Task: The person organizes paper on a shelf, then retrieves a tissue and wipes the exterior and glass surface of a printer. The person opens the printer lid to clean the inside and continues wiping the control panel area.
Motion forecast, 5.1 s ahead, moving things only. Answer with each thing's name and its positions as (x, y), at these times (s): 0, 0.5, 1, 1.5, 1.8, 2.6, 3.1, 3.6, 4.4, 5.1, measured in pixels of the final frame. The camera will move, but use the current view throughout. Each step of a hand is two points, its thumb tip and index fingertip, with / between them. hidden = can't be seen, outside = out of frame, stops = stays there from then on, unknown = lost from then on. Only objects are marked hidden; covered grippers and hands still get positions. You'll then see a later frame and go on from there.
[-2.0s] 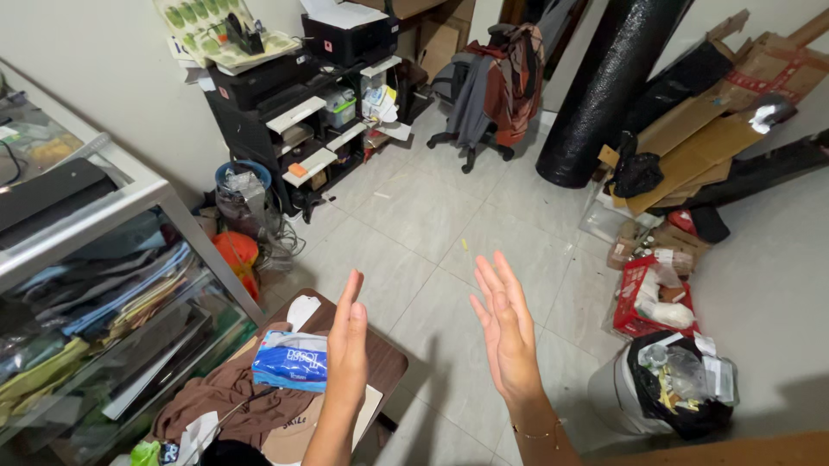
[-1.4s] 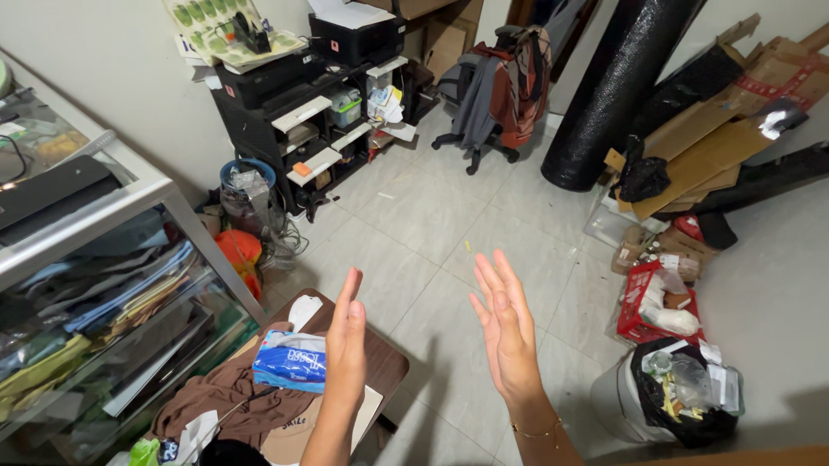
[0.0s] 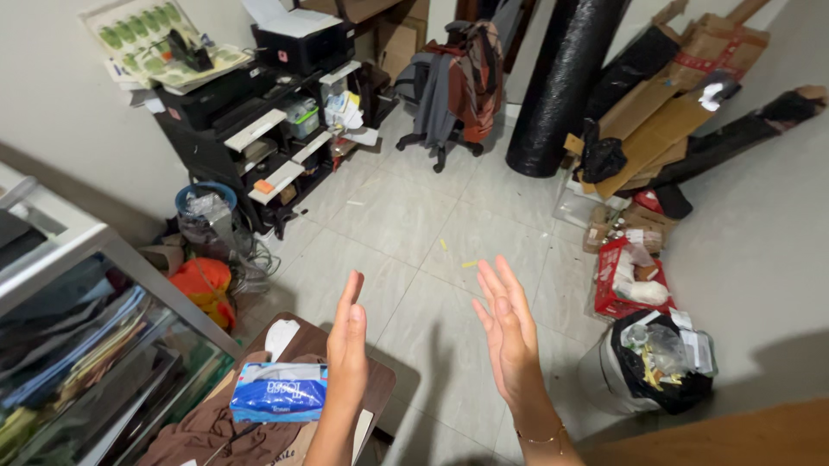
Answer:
white printed label sheets: (301, 22) (301, 22) (301, 22) (301, 22) (301, 22) (301, 22) (301, 22) (301, 22) (301, 22) (308, 40)
left hand: (356, 308)/(352, 274) (359, 274)/(350, 251) (397, 189)/(380, 176) (400, 142)/(387, 139) (390, 116)/(377, 116) (365, 42)/(353, 50) (355, 35)/(341, 45) (316, 22)/(306, 30) (310, 48)/(291, 52) (335, 64)/(312, 54)
right hand: (503, 298)/(498, 260) (489, 239)/(485, 215) (496, 157)/(487, 141) (492, 113)/(483, 107) (472, 84)/(463, 80) (434, 4)/(424, 5) (402, 6)/(391, 10) (361, 4)/(355, 9) (319, 32)/(317, 33) (336, 59)/(337, 45)

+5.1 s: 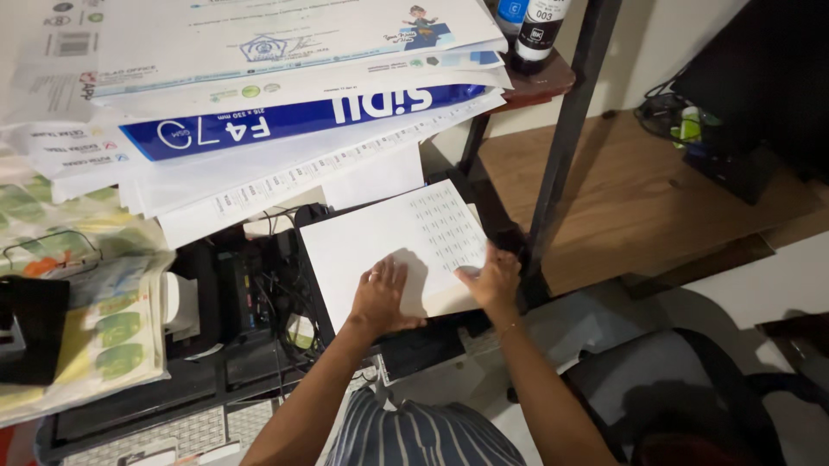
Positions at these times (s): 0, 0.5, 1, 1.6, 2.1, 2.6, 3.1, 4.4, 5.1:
white printed label sheets: (394, 251) (402, 241) (394, 249) (391, 245) (397, 281) (428, 267) (426, 247) (492, 239) (466, 235)
left hand: (423, 325)/(401, 263) (424, 320)/(403, 266) (392, 285)/(389, 260) (392, 291)/(397, 265) (351, 261)/(324, 253) (371, 285)/(378, 278) (363, 256)/(364, 238) (456, 308)/(465, 260) (425, 284)/(439, 255)
right hand: (459, 275)/(487, 242) (482, 253)/(485, 248) (474, 274)/(462, 289) (426, 270)/(423, 273) (451, 281)/(450, 266) (480, 278)/(485, 255) (470, 256)/(478, 232) (468, 303)/(479, 267) (451, 285)/(457, 253)

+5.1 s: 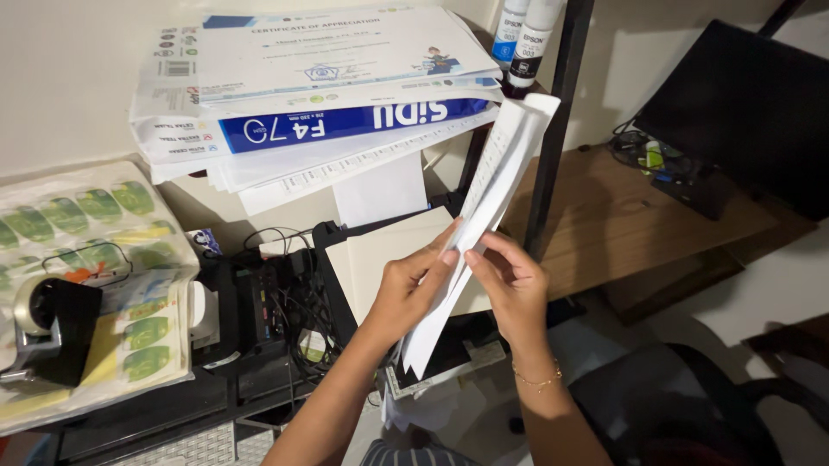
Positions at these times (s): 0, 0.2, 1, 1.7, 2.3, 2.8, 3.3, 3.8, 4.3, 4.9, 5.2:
white printed label sheets: (482, 217) (465, 222) (484, 213) (500, 222) (495, 224) (509, 233) (510, 213) (499, 223) (500, 225) (484, 236) (468, 223)
left hand: (452, 258)/(460, 237) (430, 249)/(443, 242) (398, 233)/(420, 225) (490, 290)/(484, 236) (466, 263)/(468, 227) (448, 257)/(462, 230) (497, 289)/(478, 224) (486, 287)/(472, 222) (479, 294)/(459, 214) (400, 246)/(432, 246) (432, 265)/(428, 236)
right hand: (472, 259)/(476, 234) (472, 250)/(471, 237) (548, 238)/(535, 227) (493, 260)/(495, 235) (508, 247)/(501, 232) (541, 243)/(549, 223) (497, 259)/(509, 230) (500, 255)/(508, 232) (501, 253)/(504, 239) (557, 247)/(544, 242) (512, 256)/(523, 230)

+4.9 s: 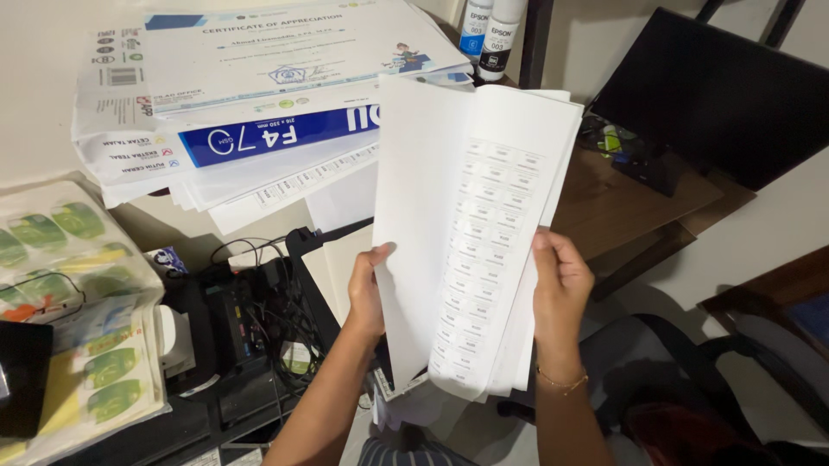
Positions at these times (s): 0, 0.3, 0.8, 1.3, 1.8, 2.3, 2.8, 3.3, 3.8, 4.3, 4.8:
white printed label sheets: (466, 233) (449, 221) (421, 209) (412, 236) (434, 223) (423, 238) (417, 253) (408, 247) (335, 126) (269, 60) (298, 79)
left hand: (382, 251)/(413, 247) (417, 266)/(408, 237) (388, 248)/(381, 237) (367, 273)/(348, 231) (369, 262)/(323, 228) (375, 274)/(363, 259) (364, 285)/(359, 278) (350, 292)/(345, 285) (193, 327)/(162, 209) (186, 83)/(82, 34) (312, 180)/(273, 151)
right hand: (540, 237)/(526, 233) (496, 250)/(504, 223) (448, 238)/(458, 233) (432, 252)/(434, 240) (464, 232)/(461, 217) (444, 249)/(439, 235) (432, 274)/(429, 265) (452, 280)/(460, 301) (420, 160)/(401, 141) (337, 83)/(337, 102) (402, 162)/(384, 146)

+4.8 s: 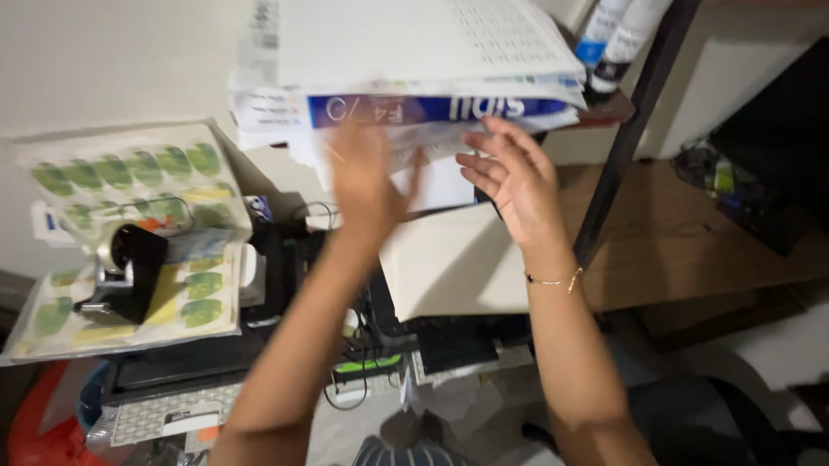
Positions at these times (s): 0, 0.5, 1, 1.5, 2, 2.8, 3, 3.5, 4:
cream paper sheets: (453, 263) (453, 263) (501, 243) (512, 261) (506, 248) (628, 175) (582, 210) (553, 234) (539, 230)
left hand: (414, 142)/(389, 106) (474, 328)/(472, 279) (484, 293)/(475, 286) (460, 237)/(446, 223) (441, 241)/(412, 209) (464, 234)/(458, 200) (456, 234)/(449, 205) (450, 240)/(436, 224) (442, 252)/(426, 238)
right hand: (503, 139)/(487, 122) (492, 267)/(486, 261) (519, 299)/(531, 302) (520, 302)/(519, 296) (507, 299)/(505, 294) (571, 249)/(588, 228) (551, 241)/(562, 218) (531, 248)/(536, 230) (516, 256)/(517, 241)

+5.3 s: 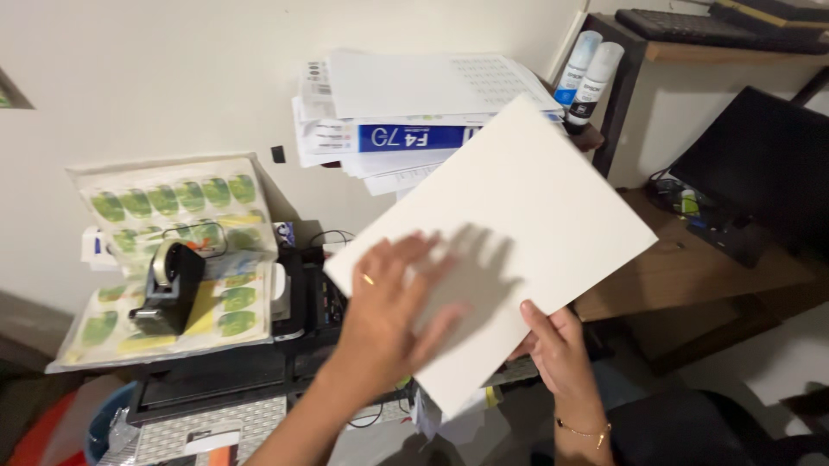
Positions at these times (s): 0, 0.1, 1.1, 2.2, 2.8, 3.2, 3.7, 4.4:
white printed label sheets: (434, 83) (434, 83) (434, 83) (588, 125) (498, 222) (490, 242) (509, 221) (503, 224)
cream paper sheets: (495, 246) (498, 218) (449, 62) (466, 119) (480, 291) (477, 279) (481, 263) (481, 265)
stack of certificates and papers: (427, 119) (427, 119) (427, 119) (604, 138) (511, 210) (493, 237) (519, 224) (501, 225)
left hand: (462, 311)/(449, 255) (474, 348)/(459, 283) (399, 79)/(413, 77) (487, 201)/(466, 154) (444, 290)/(444, 283) (443, 273)/(439, 255) (449, 262)/(444, 247) (446, 274)/(444, 267)
right hand: (529, 304)/(512, 301) (529, 294)/(515, 278) (490, 124)/(497, 99) (520, 142)/(522, 121) (533, 295)/(537, 271) (504, 280)/(512, 257) (510, 261)/(512, 245) (507, 271)/(507, 261)

